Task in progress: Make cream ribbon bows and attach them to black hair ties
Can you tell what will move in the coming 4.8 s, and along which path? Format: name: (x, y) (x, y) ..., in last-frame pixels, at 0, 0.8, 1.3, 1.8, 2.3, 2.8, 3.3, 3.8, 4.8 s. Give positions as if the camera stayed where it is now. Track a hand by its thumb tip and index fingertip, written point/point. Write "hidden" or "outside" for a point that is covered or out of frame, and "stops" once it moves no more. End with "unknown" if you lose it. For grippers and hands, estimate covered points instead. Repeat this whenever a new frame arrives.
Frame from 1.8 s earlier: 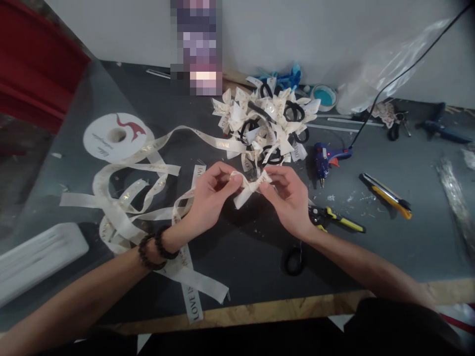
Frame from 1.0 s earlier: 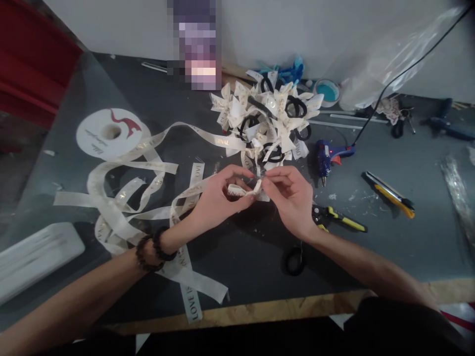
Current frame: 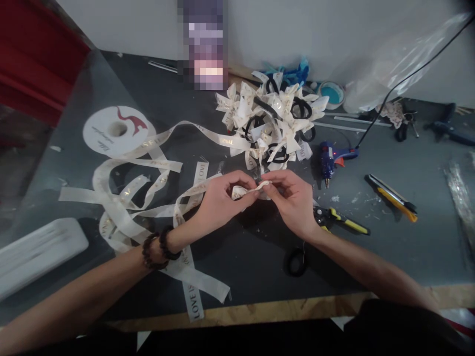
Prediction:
left hand: (262, 191)/(257, 192) (258, 186)/(257, 189) (259, 189)/(256, 186) (256, 187)/(255, 186) (260, 191)/(255, 186) (254, 186)/(255, 185) (251, 189)/(255, 169) (255, 188)/(254, 176) (249, 187)/(251, 197)
right hand: (263, 184)/(262, 178) (262, 185)/(263, 177) (268, 183)/(267, 175) (263, 186)/(268, 174) (257, 191)/(264, 175) (261, 186)/(264, 174) (259, 188)/(262, 179) (258, 189)/(259, 188) (255, 191)/(258, 191)

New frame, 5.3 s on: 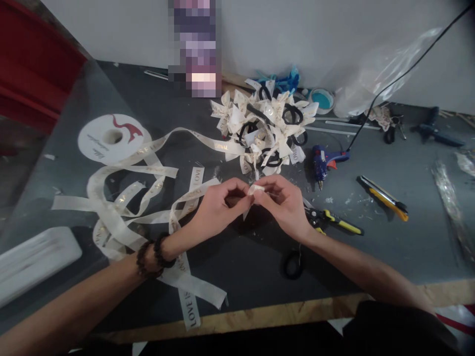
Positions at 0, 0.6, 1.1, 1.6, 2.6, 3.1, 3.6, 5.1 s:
cream ribbon bow: (252, 193) (255, 196) (254, 185) (253, 189) (251, 196) (251, 196) (253, 199) (252, 183)
left hand: (256, 196)/(251, 199) (256, 205)/(254, 196) (253, 195)/(248, 178) (251, 191)/(248, 184) (254, 195)/(252, 190) (254, 197)/(252, 192) (258, 202)/(254, 200) (251, 190)/(249, 183)
right hand: (254, 192)/(256, 189) (259, 186)/(261, 191) (261, 185)/(266, 184) (264, 181)/(263, 190) (257, 192)/(257, 198) (257, 189)/(255, 188) (263, 188)/(260, 187) (278, 174)/(276, 159)

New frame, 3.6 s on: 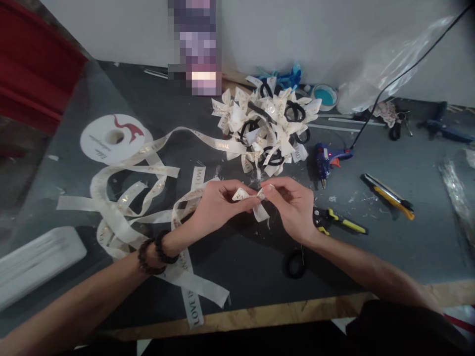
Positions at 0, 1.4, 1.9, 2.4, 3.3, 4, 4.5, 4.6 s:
cream ribbon bow: (255, 198) (254, 182) (255, 191) (267, 228) (267, 216) (263, 212) stops
blue hot glue gun: (326, 159) (326, 159) (327, 159) (339, 154) (381, 137) (311, 163) (303, 169) (302, 169)
left hand: (260, 201)/(256, 199) (253, 189)/(251, 182) (254, 195)/(251, 186) (257, 219)/(270, 227) (257, 218)/(265, 223) (254, 209)/(261, 219) unknown
right hand: (265, 187)/(261, 186) (280, 173)/(278, 158) (337, 160)/(337, 150) unknown

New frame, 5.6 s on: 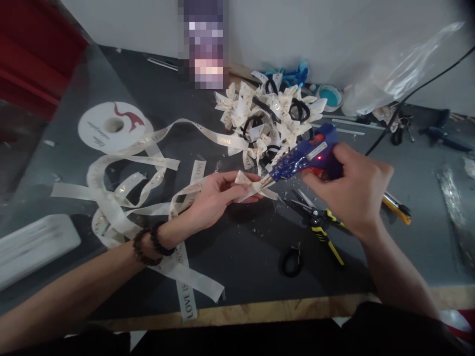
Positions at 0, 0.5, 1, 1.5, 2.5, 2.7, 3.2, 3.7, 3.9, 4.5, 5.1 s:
blue hot glue gun: (310, 155) (305, 155) (302, 158) (303, 157) (308, 166) (369, 147) (345, 152) (330, 158) stops
black hair tie: (291, 262) (291, 262) (291, 262) (291, 262) (291, 262) (291, 262) (291, 262) (291, 262) (291, 262) (293, 263) (277, 231)
right hand: (311, 169)/(333, 174) (306, 168)/(321, 174) (307, 169)/(318, 175) (308, 168)/(322, 177) (313, 169)/(321, 162) (327, 158)/(359, 141) (345, 162)/(354, 154) (331, 164)/(335, 155) (338, 162)/(340, 154) (301, 256)/(296, 243) (282, 221)/(273, 227)

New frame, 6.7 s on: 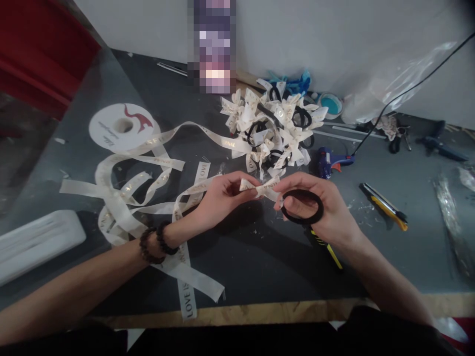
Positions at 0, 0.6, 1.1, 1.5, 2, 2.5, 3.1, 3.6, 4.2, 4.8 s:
cream ribbon bow: (262, 189) (261, 189) (260, 189) (262, 197) stops
black hair tie: (302, 207) (300, 207) (281, 205) (264, 216) (261, 215) (260, 216) (260, 217) (259, 219) (259, 222) (260, 224)
left hand: (260, 192)/(258, 189) (260, 192)/(258, 188) (257, 192)/(255, 180) (247, 203)/(255, 195) (249, 205)/(256, 200) (251, 211)/(259, 205) (250, 207)/(255, 199) stops
right hand: (280, 199)/(275, 192) (277, 205)/(279, 199) (283, 191)/(275, 177) (275, 207)/(266, 196) (272, 205)/(269, 202) (270, 206)/(266, 206) (273, 206)/(264, 209) (272, 207)/(263, 211) (271, 206)/(268, 211) (272, 207)/(270, 213)

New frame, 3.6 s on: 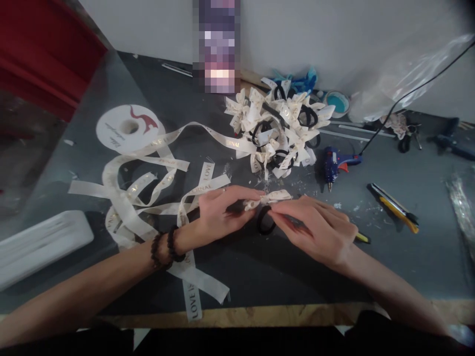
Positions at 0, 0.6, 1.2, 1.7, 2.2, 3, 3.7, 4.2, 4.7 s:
black hair tie: (266, 221) (266, 224) (268, 226) (268, 221) (267, 225) (267, 221) (268, 221) (252, 216) (257, 215)
left hand: (255, 205)/(258, 198) (256, 206)/(260, 201) (256, 206)/(260, 200) (258, 209)/(262, 204) (256, 205)/(258, 199) (260, 212)/(265, 204) (261, 213)/(265, 201) (258, 210)/(248, 196) (267, 214)/(252, 182)
right hand: (278, 209)/(269, 213) (276, 207)/(274, 213) (277, 209)/(276, 215) (278, 204)/(275, 211) (276, 208)/(274, 215) (276, 205)/(272, 211) (279, 203)/(274, 208) (274, 204)/(270, 208) (279, 198)/(272, 193)

